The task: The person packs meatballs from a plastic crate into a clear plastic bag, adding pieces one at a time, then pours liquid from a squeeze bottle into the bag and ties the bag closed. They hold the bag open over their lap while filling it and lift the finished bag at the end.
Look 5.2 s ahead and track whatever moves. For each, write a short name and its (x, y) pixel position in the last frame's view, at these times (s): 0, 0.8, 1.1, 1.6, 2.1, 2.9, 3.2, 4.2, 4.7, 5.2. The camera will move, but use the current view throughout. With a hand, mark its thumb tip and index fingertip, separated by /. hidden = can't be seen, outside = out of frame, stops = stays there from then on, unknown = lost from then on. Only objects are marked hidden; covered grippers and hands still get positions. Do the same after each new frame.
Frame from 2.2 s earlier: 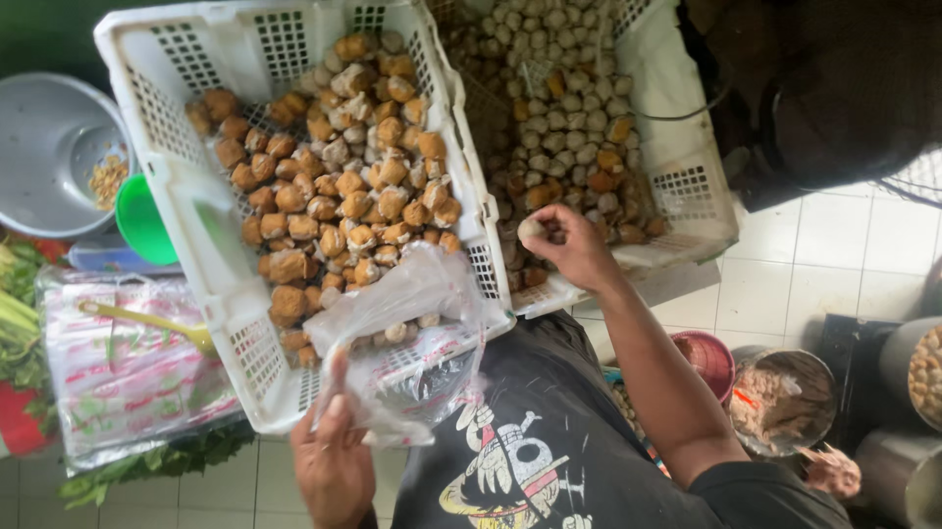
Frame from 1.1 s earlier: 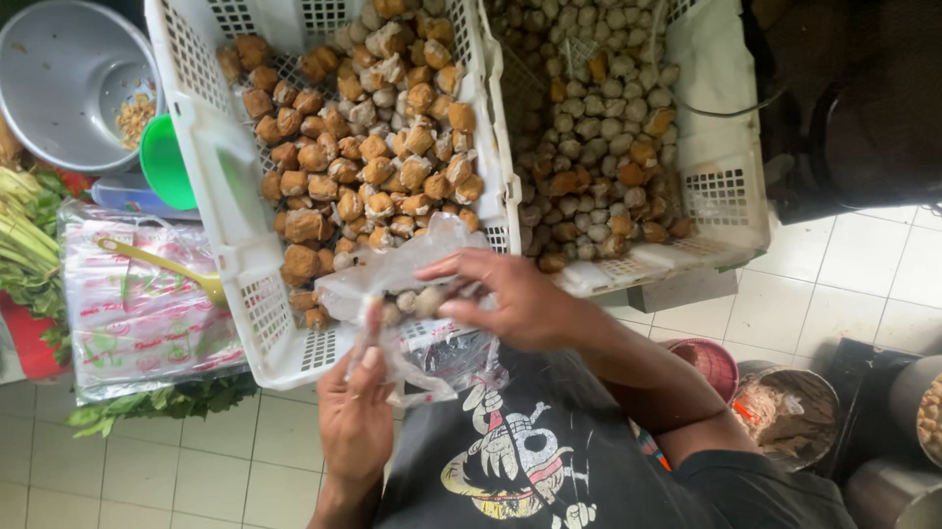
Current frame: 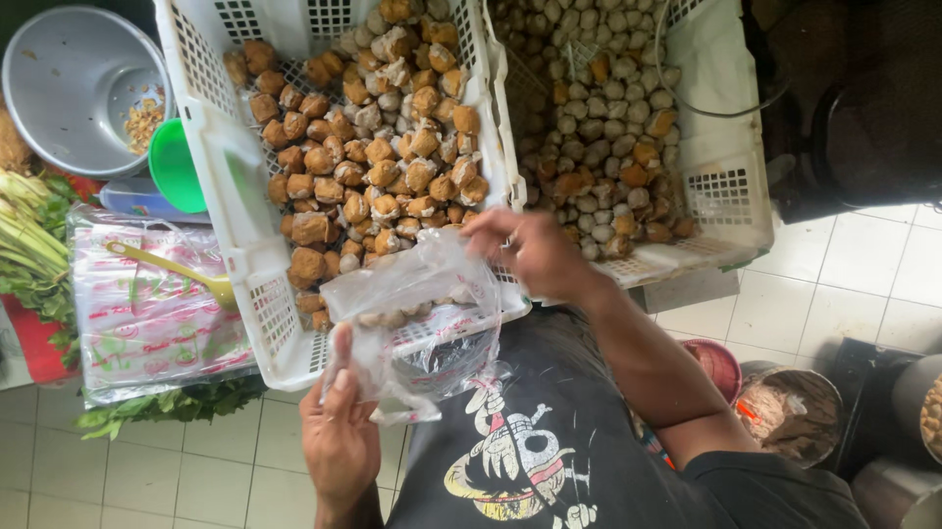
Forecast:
left hand: (342, 378)/(346, 335) (349, 365)/(355, 320) (321, 377)/(331, 332) (345, 376)/(357, 332) (327, 383)/(339, 338) (323, 372)/(333, 325) (315, 385)/(327, 341) (319, 382)/(329, 333) (355, 372)/(358, 327) (338, 388)/(344, 345)
right hand: (477, 249)/(467, 239) (455, 307)/(441, 283) (531, 257)/(527, 232) (542, 223)/(538, 222) (550, 235)/(558, 236) (452, 322)/(419, 300) (598, 228)/(602, 214) (610, 196)/(641, 154) (435, 345)/(429, 299) (536, 229)/(540, 201)

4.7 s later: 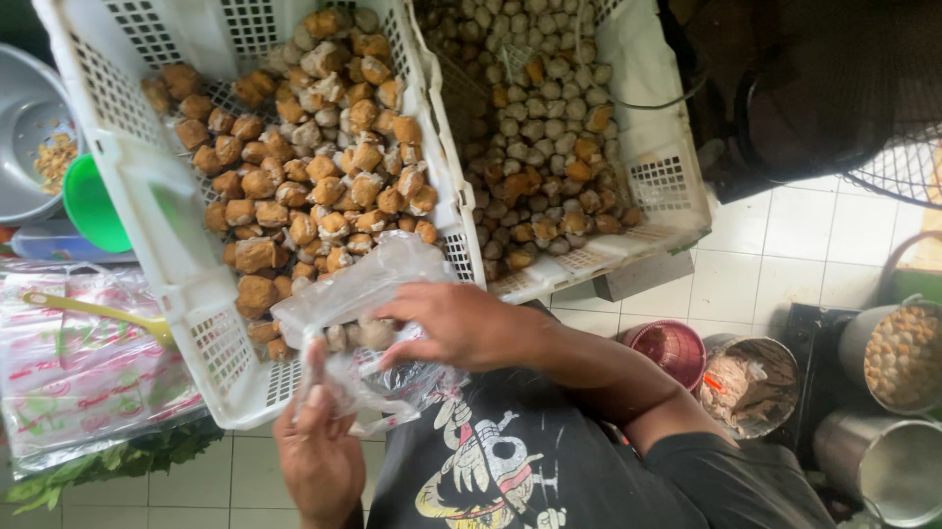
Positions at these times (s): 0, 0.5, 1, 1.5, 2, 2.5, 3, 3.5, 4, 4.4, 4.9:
left hand: (317, 400)/(316, 352) (300, 419)/(304, 373) (308, 403)/(307, 357) (303, 404)/(306, 357) (267, 407)/(272, 355) (301, 395)/(306, 351) (288, 398)/(295, 354) (292, 406)/(298, 359) (288, 410)/(294, 362) (296, 410)/(300, 361) (302, 405)/(308, 358)
right hand: (397, 362)/(386, 315) (493, 232)/(493, 204) (428, 324)/(393, 297) (479, 208)/(473, 180) (427, 245)/(421, 247) (498, 226)/(503, 217) (465, 192)/(462, 191) (510, 215)/(518, 198) (445, 214)/(446, 214) (483, 221)/(485, 189) (492, 198)/(494, 179)

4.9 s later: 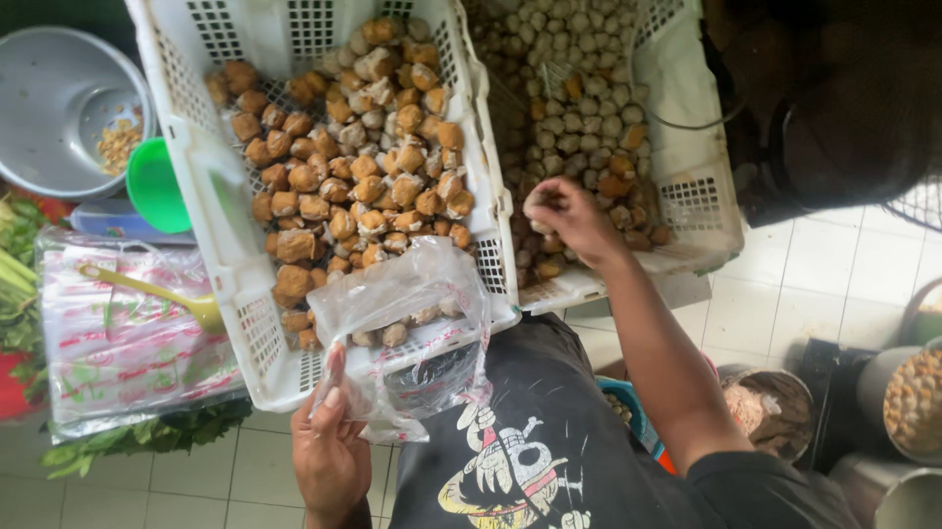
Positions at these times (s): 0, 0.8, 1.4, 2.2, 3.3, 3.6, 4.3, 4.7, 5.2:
clear plastic bag: (402, 332) (392, 333) (395, 335) (385, 330) (385, 329) (391, 329) (386, 324) stops
grey meatball: hidden hidden (553, 180) (439, 318) hidden hidden hidden hidden hidden
grey meatball: hidden hidden hidden hidden (514, 189) (377, 310) hidden hidden hidden
left hand: (331, 394)/(337, 349) (296, 397)/(304, 351) (306, 400)/(312, 354) (302, 387)/(309, 345) (332, 365)/(334, 351) (325, 361)/(337, 329) (304, 370)/(309, 336) (301, 376)/(307, 341) (307, 383)/(313, 345)
right hand: (525, 206)/(527, 189) (433, 307)/(428, 304) (545, 194)/(543, 164) (428, 338)/(412, 303) (499, 203)/(501, 200) (377, 310)/(403, 326) (540, 188)/(536, 185) (549, 210)/(561, 189) (428, 325)/(400, 284)

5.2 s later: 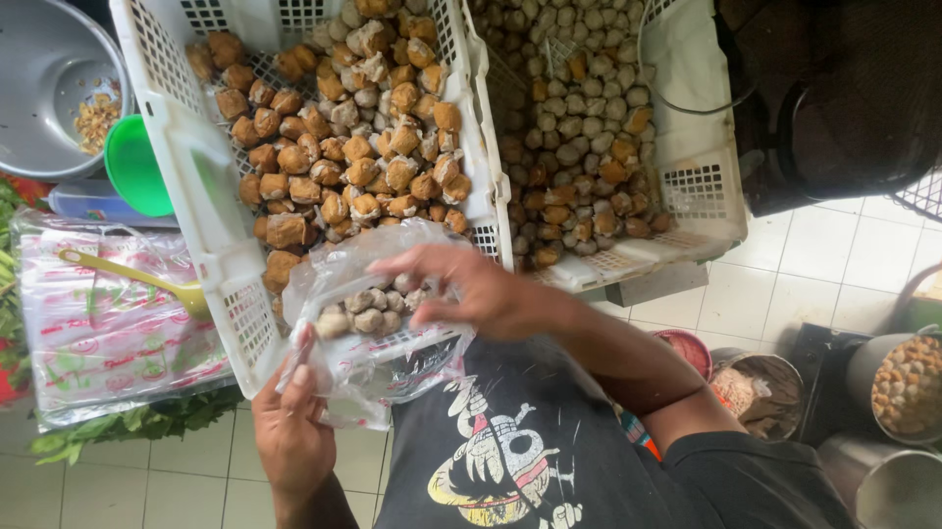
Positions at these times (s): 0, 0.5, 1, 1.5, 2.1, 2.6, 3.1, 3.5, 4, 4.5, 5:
left hand: (299, 372)/(306, 333) (314, 371)/(320, 334) (318, 365)/(325, 327) (311, 373)/(316, 339) (324, 363)/(330, 325) (303, 377)/(306, 340) (308, 374)/(311, 340) (294, 379)/(294, 342) (300, 374)/(302, 336) (318, 371)/(320, 333) (344, 362)/(345, 325)
right hand: (423, 316)/(394, 273) (558, 220)/(570, 198) (446, 301)/(441, 270) (562, 209)/(567, 199) (430, 308)/(419, 289) (579, 222)/(573, 205) (569, 239)/(562, 218) (463, 253)/(458, 238) (513, 259)/(502, 208) (516, 253)/(513, 220) (501, 246)/(489, 247)

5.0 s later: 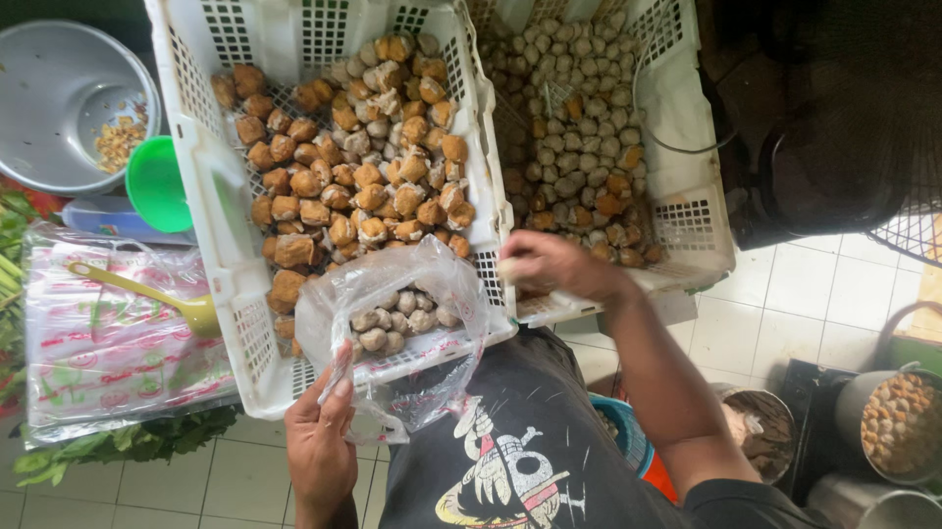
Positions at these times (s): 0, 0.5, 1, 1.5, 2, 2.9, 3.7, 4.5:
grey meatball: (512, 269) (492, 294) hidden hidden hidden hidden hidden hidden
left hand: (346, 383)/(347, 346) (332, 397)/(332, 367) (313, 394)/(316, 356) (312, 393)/(314, 355) (309, 388)/(310, 345) (306, 393)/(307, 353) (301, 380)/(302, 333) (315, 397)/(316, 359)
right hand: (504, 270)/(491, 272) (474, 287)/(449, 272) (587, 254)/(597, 266) (557, 290)/(563, 266) (392, 375)/(382, 303) (554, 266)/(563, 256) (593, 265)/(590, 267) (396, 322)/(383, 314)

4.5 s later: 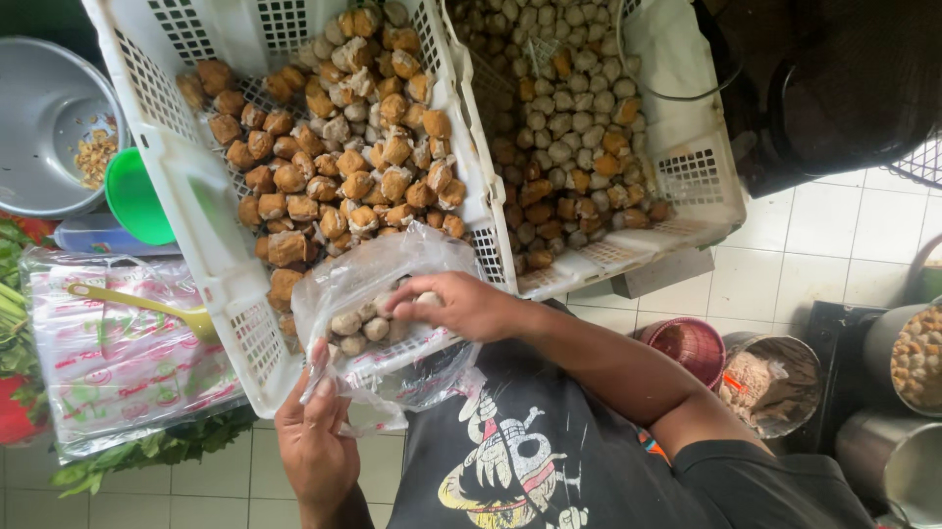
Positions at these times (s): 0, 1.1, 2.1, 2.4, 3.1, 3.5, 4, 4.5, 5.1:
clear plastic bag: (387, 317) (387, 318) (388, 325) (387, 329) (390, 328) (392, 329) (392, 324) (380, 324) (363, 322)
left hand: (325, 391)/(323, 353) (317, 384)/(314, 345) (308, 398)/(304, 356) (310, 409)/(304, 370) (337, 395)/(329, 351) (344, 425)/(341, 384) (371, 436)/(377, 398) (360, 402)/(373, 362) (319, 373)/(318, 322)
right hand: (395, 312)/(383, 303) (588, 212)/(591, 179) (509, 223)/(523, 222) (516, 241)/(517, 233) (387, 349)/(365, 326) (369, 146)/(357, 122) (330, 68)/(318, 44) (399, 145)/(377, 117) (371, 243)/(375, 284)

